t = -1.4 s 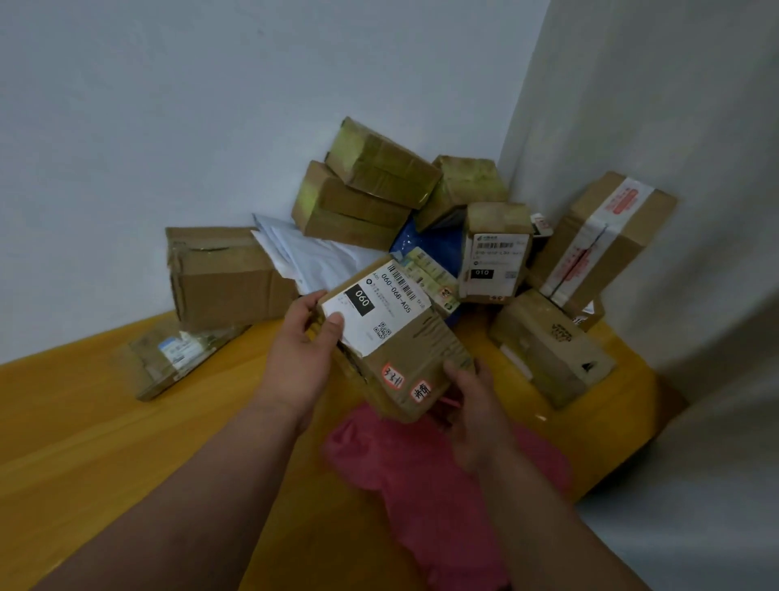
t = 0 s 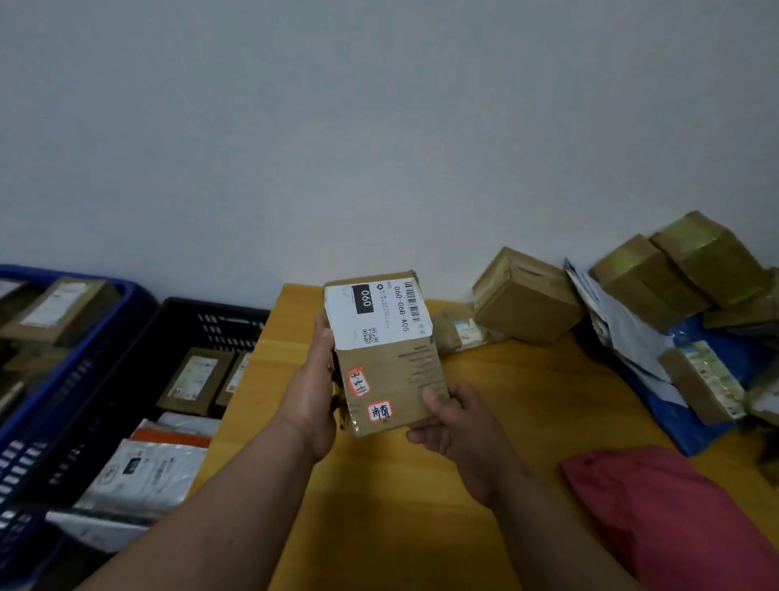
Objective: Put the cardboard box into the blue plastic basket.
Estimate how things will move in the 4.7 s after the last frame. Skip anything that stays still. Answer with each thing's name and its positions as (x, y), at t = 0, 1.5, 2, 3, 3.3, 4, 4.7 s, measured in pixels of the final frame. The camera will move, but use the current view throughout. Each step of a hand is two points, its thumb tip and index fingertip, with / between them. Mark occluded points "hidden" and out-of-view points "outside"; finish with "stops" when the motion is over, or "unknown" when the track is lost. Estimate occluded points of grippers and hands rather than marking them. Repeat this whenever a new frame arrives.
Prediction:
cardboard box with 060 label and two red stickers: (383, 353) outside outside outside (11, 327) (34, 320) (30, 315)
left hand: (338, 321)/(358, 319) outside outside outside outside outside outside
right hand: (419, 392)/(420, 393) outside outside outside outside outside/(2, 351) outside/(6, 337)

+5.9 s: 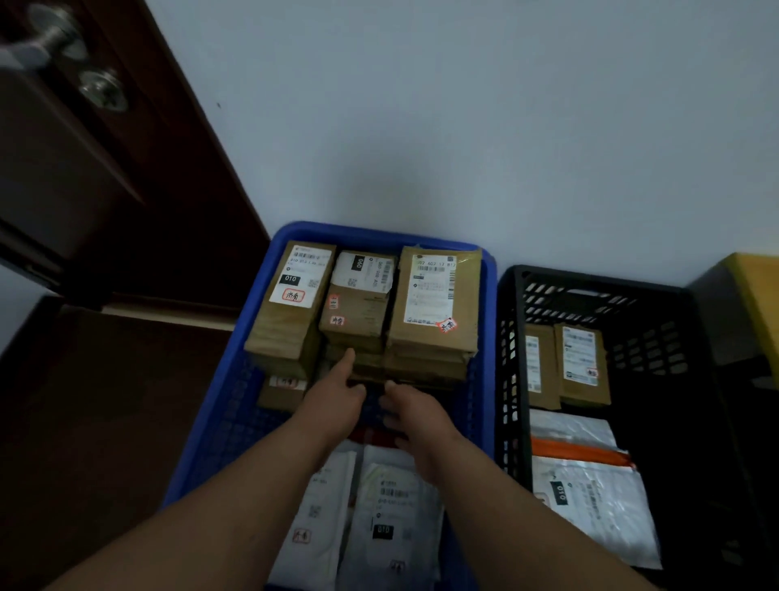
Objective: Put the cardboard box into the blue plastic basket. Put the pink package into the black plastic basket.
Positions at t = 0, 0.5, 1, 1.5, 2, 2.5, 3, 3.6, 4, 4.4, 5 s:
left hand: (360, 379)/(347, 339) (495, 466)/(465, 405) outside outside outside outside outside outside outside outside outside
right hand: (385, 386)/(384, 392) (569, 482)/(539, 475) outside outside outside outside outside outside outside outside outside

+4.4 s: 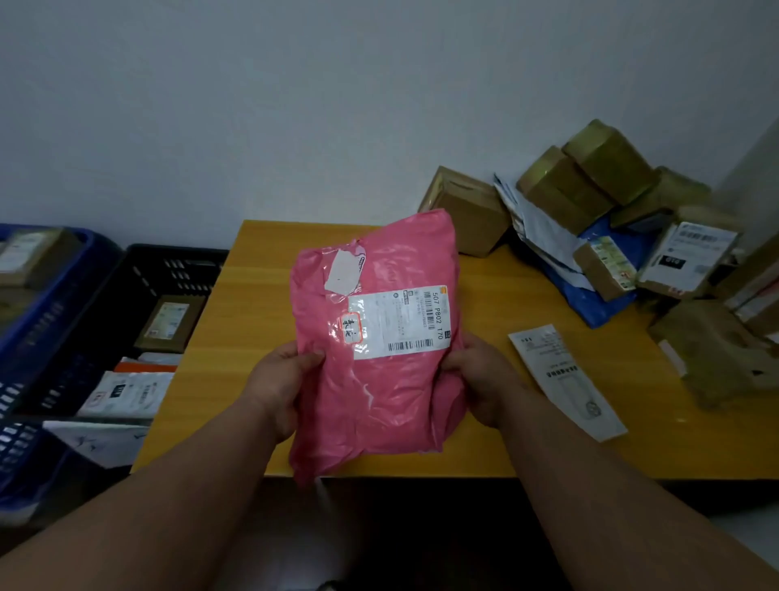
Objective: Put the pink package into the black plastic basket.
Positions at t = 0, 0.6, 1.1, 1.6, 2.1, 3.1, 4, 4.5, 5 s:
pink plastic mailer package: (375, 344) (306, 369) (83, 365) (13, 340) (106, 345) (146, 388) (98, 355) (117, 374) (117, 374)
left hand: (326, 355)/(334, 348) (257, 329)/(280, 340) (23, 332)/(46, 337) outside (24, 340)/(13, 328) (110, 392)/(122, 380) (87, 351)/(96, 339) (160, 345)/(169, 327) (385, 361)/(378, 345)
right hand: (435, 372)/(419, 335) (338, 378)/(332, 357) (137, 363)/(170, 348) (63, 340)/(106, 319) (147, 322)/(159, 322) (137, 392)/(190, 354) (104, 347)/(141, 333) (205, 360)/(249, 341) (458, 422)/(481, 416)

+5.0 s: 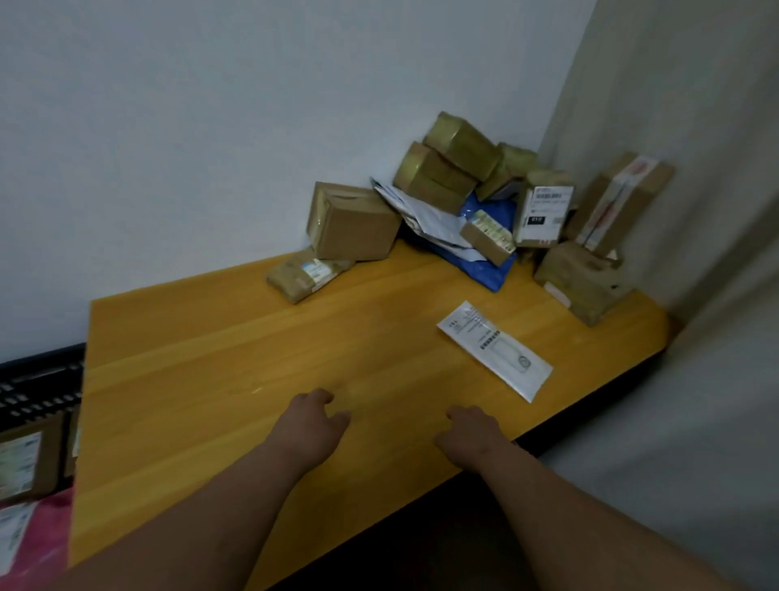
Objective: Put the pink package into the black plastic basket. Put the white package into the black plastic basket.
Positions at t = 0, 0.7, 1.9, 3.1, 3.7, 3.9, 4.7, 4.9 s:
flat white mailer package: (494, 350) (497, 336) (479, 316) (187, 496) outside outside outside outside
left hand: (348, 406)/(330, 390) (393, 353)/(374, 347) (447, 320)/(442, 320) (84, 531)/(62, 511) outside outside outside outside
right hand: (435, 429)/(448, 413) (485, 374)/(488, 357) (495, 341)/(476, 334) (274, 440)/(258, 429) (52, 492)/(28, 489) (7, 496)/outside (1, 574)/(24, 543) outside/(8, 529)

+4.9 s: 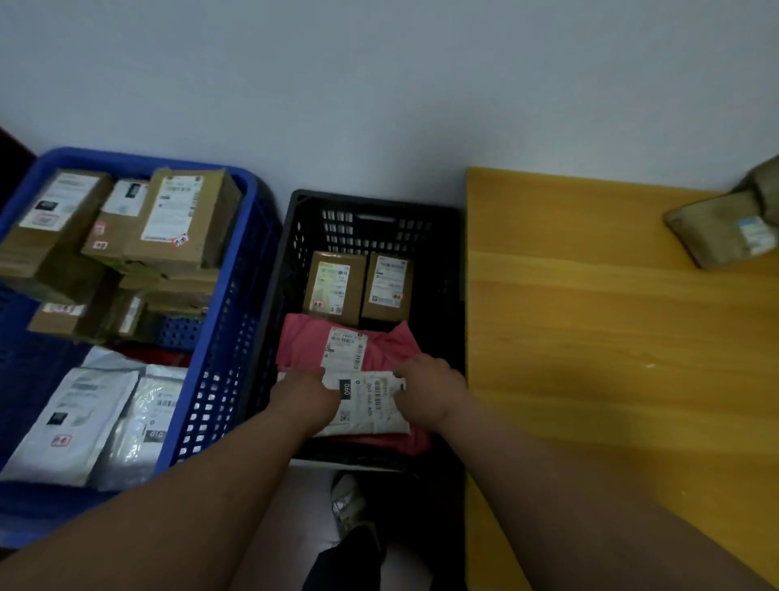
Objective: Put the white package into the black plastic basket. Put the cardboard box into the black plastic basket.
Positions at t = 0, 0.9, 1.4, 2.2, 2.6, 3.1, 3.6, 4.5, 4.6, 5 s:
flat white mailer package: (355, 402) (334, 402) stops
left hand: (337, 388)/(326, 373) (743, 414)/(677, 353) outside outside outside outside outside outside outside outside
right hand: (399, 393)/(397, 378) outside outside outside outside outside outside outside outside outside

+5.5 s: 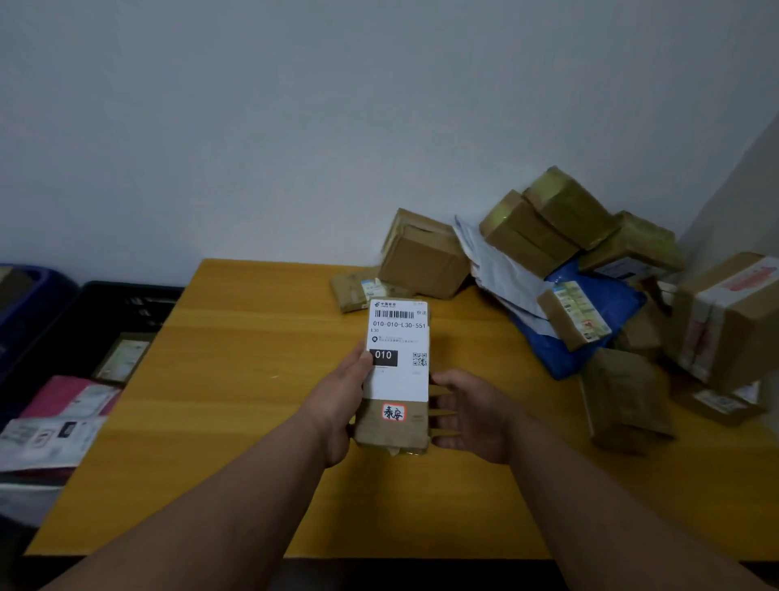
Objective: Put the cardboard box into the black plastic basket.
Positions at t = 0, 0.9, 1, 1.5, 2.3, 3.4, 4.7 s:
taped cardboard box with 010 label: (397, 375) (45, 375) outside outside (62, 311) (61, 317) outside
left hand: (367, 350)/(382, 339) (51, 385)/(68, 383) (6, 380)/(24, 379) outside (60, 340)/(73, 328) (66, 356)/(85, 349) (209, 369)/(221, 351)
right hand: (423, 381)/(412, 383) (105, 374)/(117, 395) (44, 378)/(69, 391) outside (86, 336)/(100, 343) (93, 352)/(110, 351) (275, 409)/(275, 411)

